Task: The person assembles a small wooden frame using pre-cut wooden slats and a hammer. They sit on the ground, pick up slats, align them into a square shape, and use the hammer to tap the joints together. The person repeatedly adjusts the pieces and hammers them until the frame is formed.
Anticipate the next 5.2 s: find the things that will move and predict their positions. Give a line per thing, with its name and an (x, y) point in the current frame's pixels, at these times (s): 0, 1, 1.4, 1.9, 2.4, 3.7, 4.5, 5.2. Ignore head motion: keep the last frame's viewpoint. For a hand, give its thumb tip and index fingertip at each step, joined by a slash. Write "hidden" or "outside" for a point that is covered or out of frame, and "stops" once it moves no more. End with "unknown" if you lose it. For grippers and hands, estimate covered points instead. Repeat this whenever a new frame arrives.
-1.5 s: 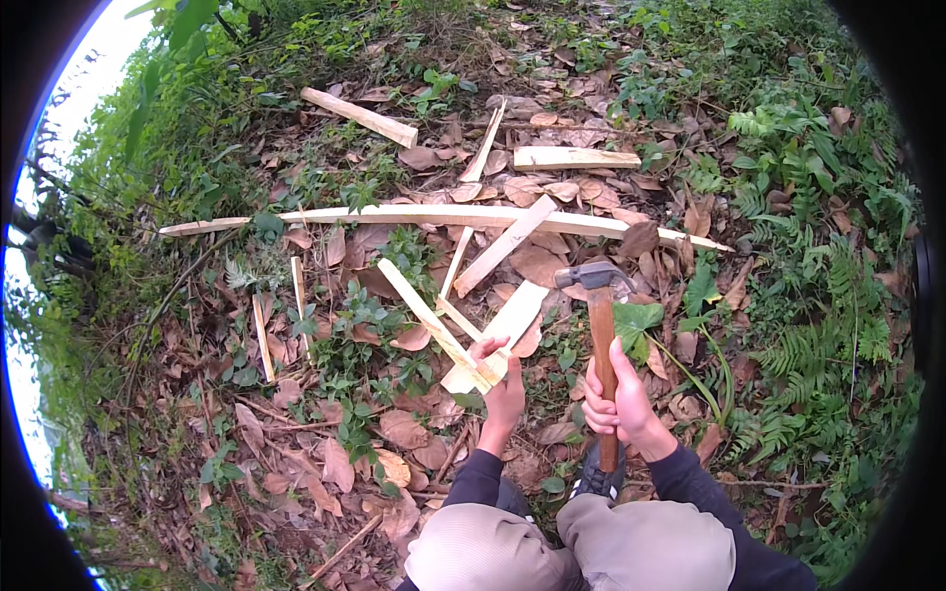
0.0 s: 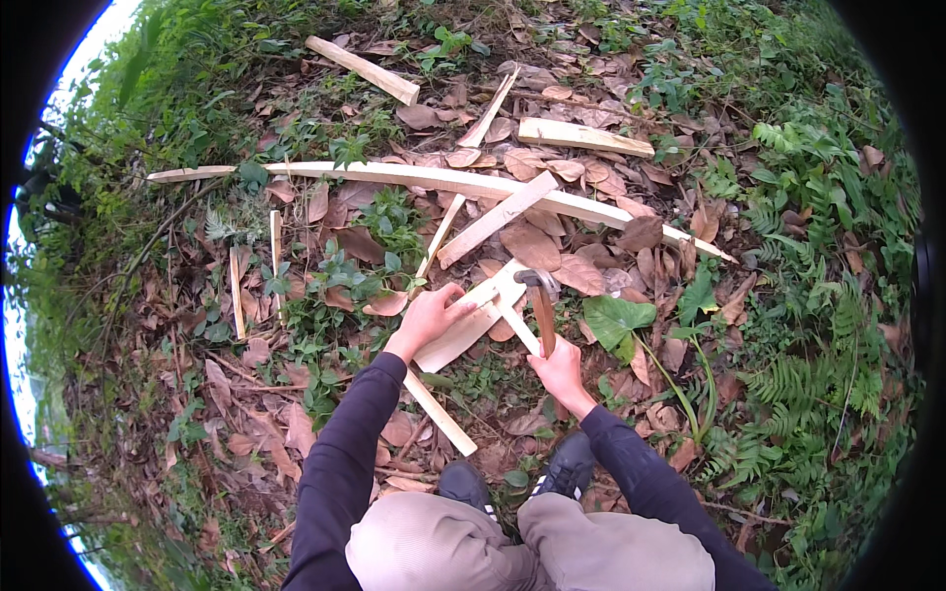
claw hammer with wooden handle: (544, 313) (599, 294) (570, 298) (526, 313) (564, 309) (547, 319) (629, 325) (629, 330)
U-shaped wooden frame: (458, 310) (457, 317) (458, 322) (457, 321) (457, 322) (457, 317) (498, 250) (502, 262)
left hand: (473, 305)/(459, 300) (479, 304)/(461, 301) (480, 305)/(462, 303) (478, 303)/(461, 302) (478, 305)/(460, 303) (465, 325)/(452, 311) (389, 325)/(390, 311) (410, 370)/(432, 384)
right hand: (533, 355)/(544, 350) (564, 320)/(573, 320) (542, 321)/(555, 318) (535, 331)/(548, 326) (544, 318)/(557, 314) (539, 355)/(555, 341) (587, 340)/(610, 341) (588, 343)/(606, 346)

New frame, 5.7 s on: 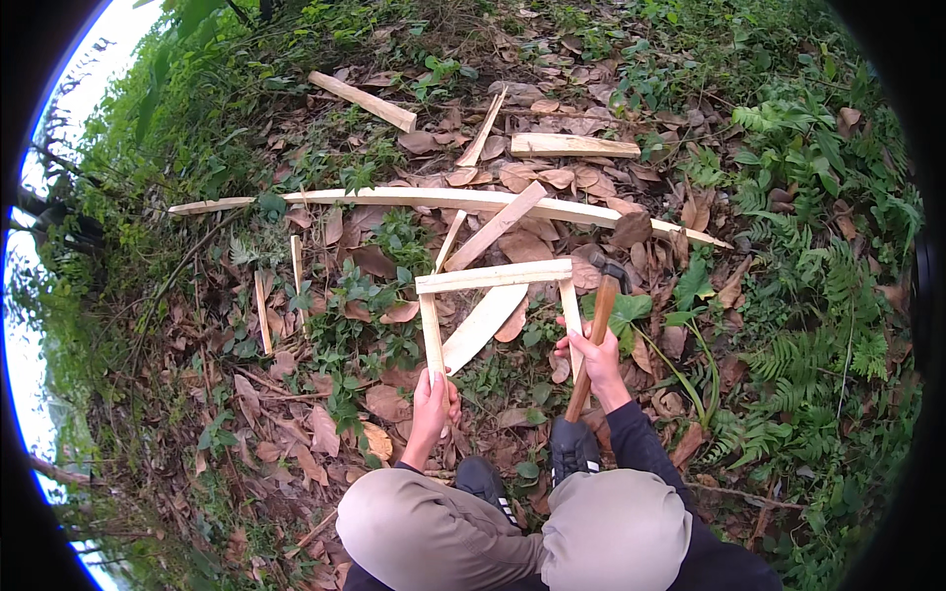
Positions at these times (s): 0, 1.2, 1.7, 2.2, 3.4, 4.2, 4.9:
claw hammer with wooden handle: (600, 322) (601, 288) (599, 287) (599, 286) (566, 325) (579, 328) (529, 358)
U-shaped wooden frame: (494, 276) (558, 321) (558, 319) (554, 318) (446, 343) (467, 317) (451, 304)
left hand: (439, 373)/(448, 372) (479, 450)/(463, 437) (475, 454)/(465, 432) (484, 452)/(470, 429) (375, 394)/(382, 382) (408, 363)/(391, 337) (494, 467)/(485, 466)
right hand: (574, 331)/(583, 333) (561, 331)/(583, 322) (562, 335)/(583, 326) (558, 333)/(583, 320) (536, 345)/(554, 336) (553, 332)/(563, 332) (514, 383)/(531, 373)

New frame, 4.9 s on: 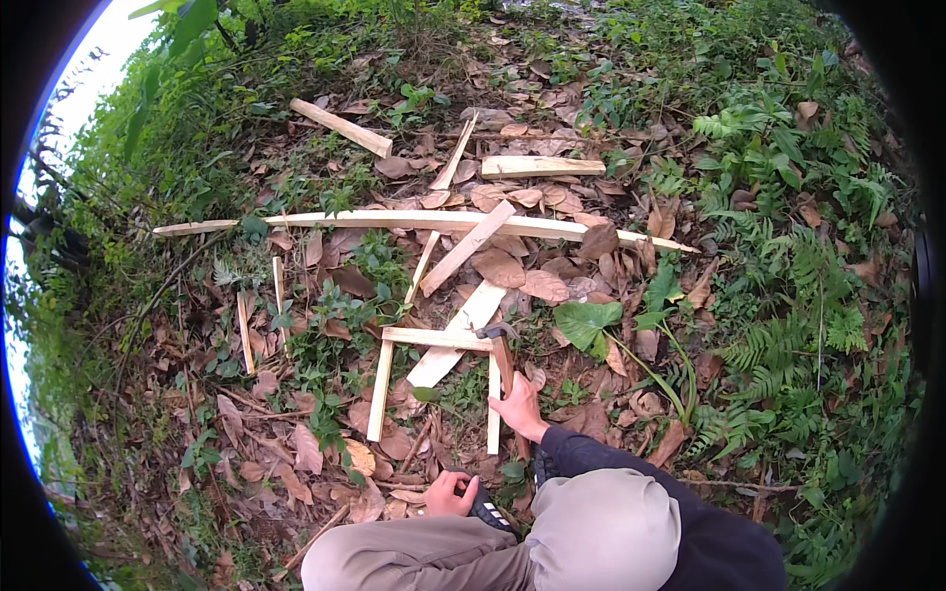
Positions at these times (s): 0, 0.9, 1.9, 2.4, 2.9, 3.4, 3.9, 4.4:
claw hammer with wooden handle: (506, 369) (508, 320) (509, 201) (461, 263) (380, 274) (389, 280) (458, 233) (478, 220)
wide pale wooden board: (458, 329) (458, 329) (458, 329) (458, 336) (458, 342) (455, 339) (374, 360) (359, 363)
left hand: (477, 478)/(467, 477) (470, 469)/(467, 466) (345, 274)/(324, 285) (458, 362)/(441, 343) (417, 372)/(400, 354) (382, 332)/(357, 320) (348, 377)/(358, 344) (310, 394)/(320, 372)
right hand: (492, 395)/(508, 384) (514, 339)/(521, 332) (498, 211)/(511, 201) (437, 268)/(448, 262) (399, 313)/(402, 309) (397, 315)/(402, 307) (425, 250)/(435, 240) (444, 241)/(453, 225)

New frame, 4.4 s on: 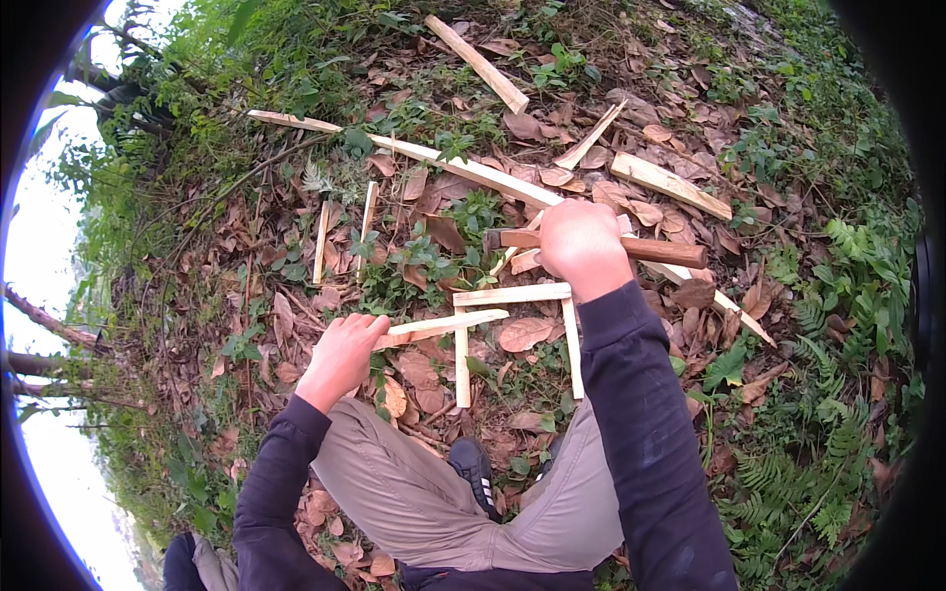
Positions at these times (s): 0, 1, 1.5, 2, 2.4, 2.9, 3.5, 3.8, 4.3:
claw hammer with wooden handle: (588, 244) (640, 277) (616, 267) (606, 265) (598, 264) (609, 298) (633, 276) (624, 292) (571, 294)
wide pale wooden board: (421, 329) (525, 286) (448, 347) (339, 387) stops
left hand: (364, 348)/(381, 331) (469, 300)/(486, 283) (394, 339)/(411, 325) (311, 389)/(307, 359) (499, 336)/(480, 306) (527, 341)/(525, 323) (497, 319)/(482, 305) (517, 339)/(498, 323) (501, 340)/(482, 321)
right hand: (547, 252)/(561, 237) (592, 297)/(621, 270) (571, 289)/(605, 266) (571, 293)/(597, 263) (574, 294)/(596, 267) (584, 331)/(604, 298) (597, 300)/(632, 274) (591, 320)/(617, 292) (557, 324)/(565, 303)

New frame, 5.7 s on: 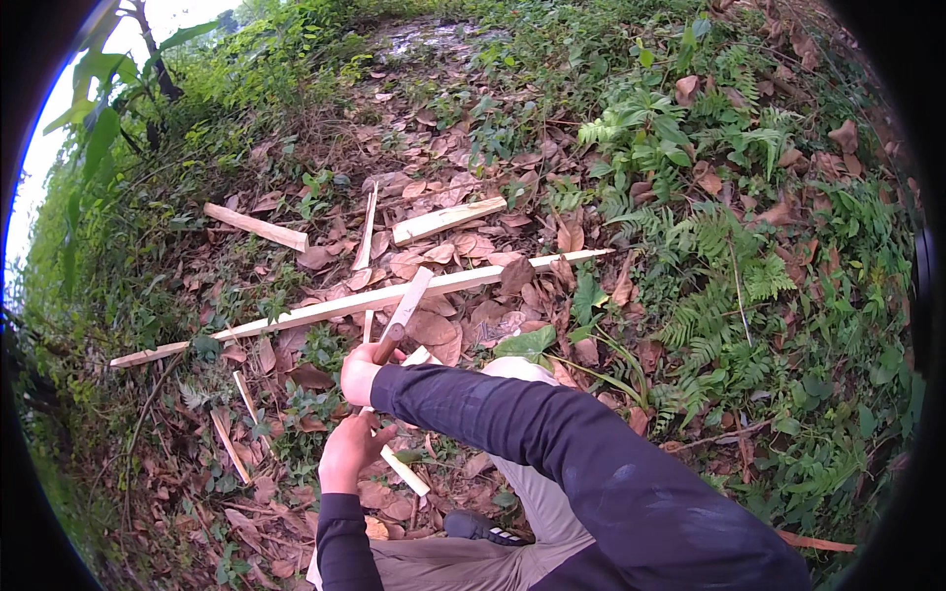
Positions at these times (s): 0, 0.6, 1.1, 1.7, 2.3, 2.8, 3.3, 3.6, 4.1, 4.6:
claw hammer with wooden handle: (378, 362) (386, 345) (399, 359) (414, 353) (415, 351) (453, 277) (478, 273) (468, 263) (471, 286) (512, 328)
pinkish flat wooden slat: (405, 310) (405, 310) (405, 310) (405, 310) (405, 310) (405, 310) (405, 310) (405, 310) (417, 327) (439, 350)
left hand: (400, 428)/(379, 424) (403, 434)/(381, 433) (403, 429)/(382, 440) (411, 422)/(390, 421) (410, 421)/(389, 417) (422, 417)/(399, 419) (441, 437)/(417, 449) (448, 428)/(424, 440) (446, 429)/(422, 440) (371, 428)/(351, 448)
right hand: (392, 390)/(390, 379) (401, 383)/(400, 380) (405, 379)/(393, 369) (423, 374)/(411, 362) (423, 373)/(417, 359) (451, 291)/(457, 280) (473, 278)/(477, 266) (456, 267)/(464, 258) (448, 287)/(453, 285) (488, 322)/(494, 324)

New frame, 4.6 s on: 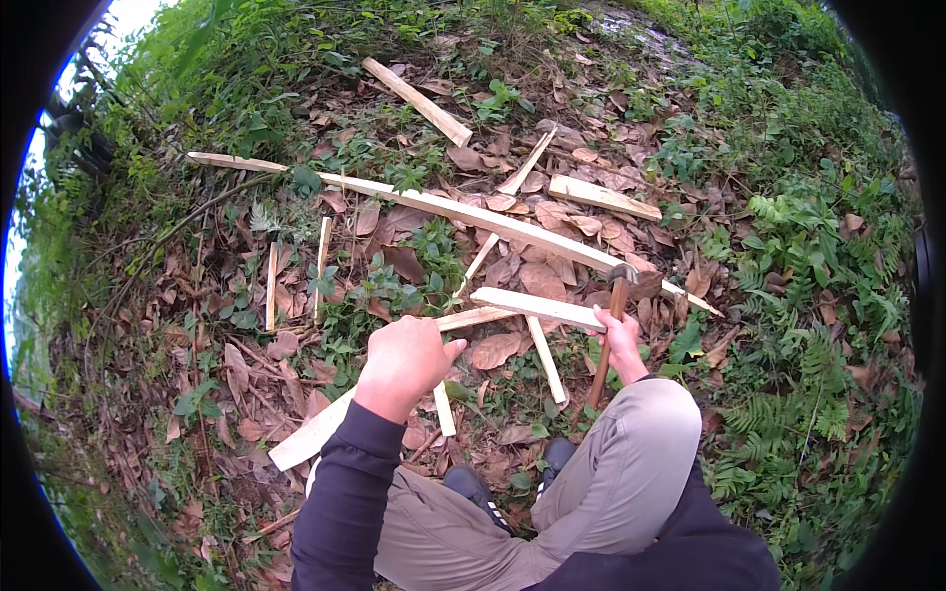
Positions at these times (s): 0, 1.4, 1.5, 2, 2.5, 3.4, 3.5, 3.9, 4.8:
claw hammer with wooden handle: (612, 325) (534, 420) (539, 416) (563, 400) (568, 399) (578, 398) (578, 398) (579, 401) (578, 407)
pinkish flat wooden slat: (541, 307) (442, 374) (437, 376) (309, 373) (303, 366) stops
thin short wooden slat: (321, 267) (321, 267) (321, 267) (321, 267) (321, 267) (314, 295) (323, 312) (360, 333) (360, 333)
thin short wooden slat: (272, 285) (272, 285) (272, 285) (272, 285) (272, 285) (272, 285) (272, 285) (269, 287) (340, 384)
left hand: (462, 347)/(423, 356) (456, 392)/(452, 401) (438, 394)/(431, 401) (328, 391)/(322, 401) (284, 351)/(274, 352) (312, 323)/(320, 323) (325, 345)/(331, 344) (269, 317)/(259, 312) (365, 406)/(362, 392)
right hand: (596, 307)/(597, 312) (513, 424)/(526, 420) (517, 418)/(533, 415) (543, 401)/(556, 400) unknown

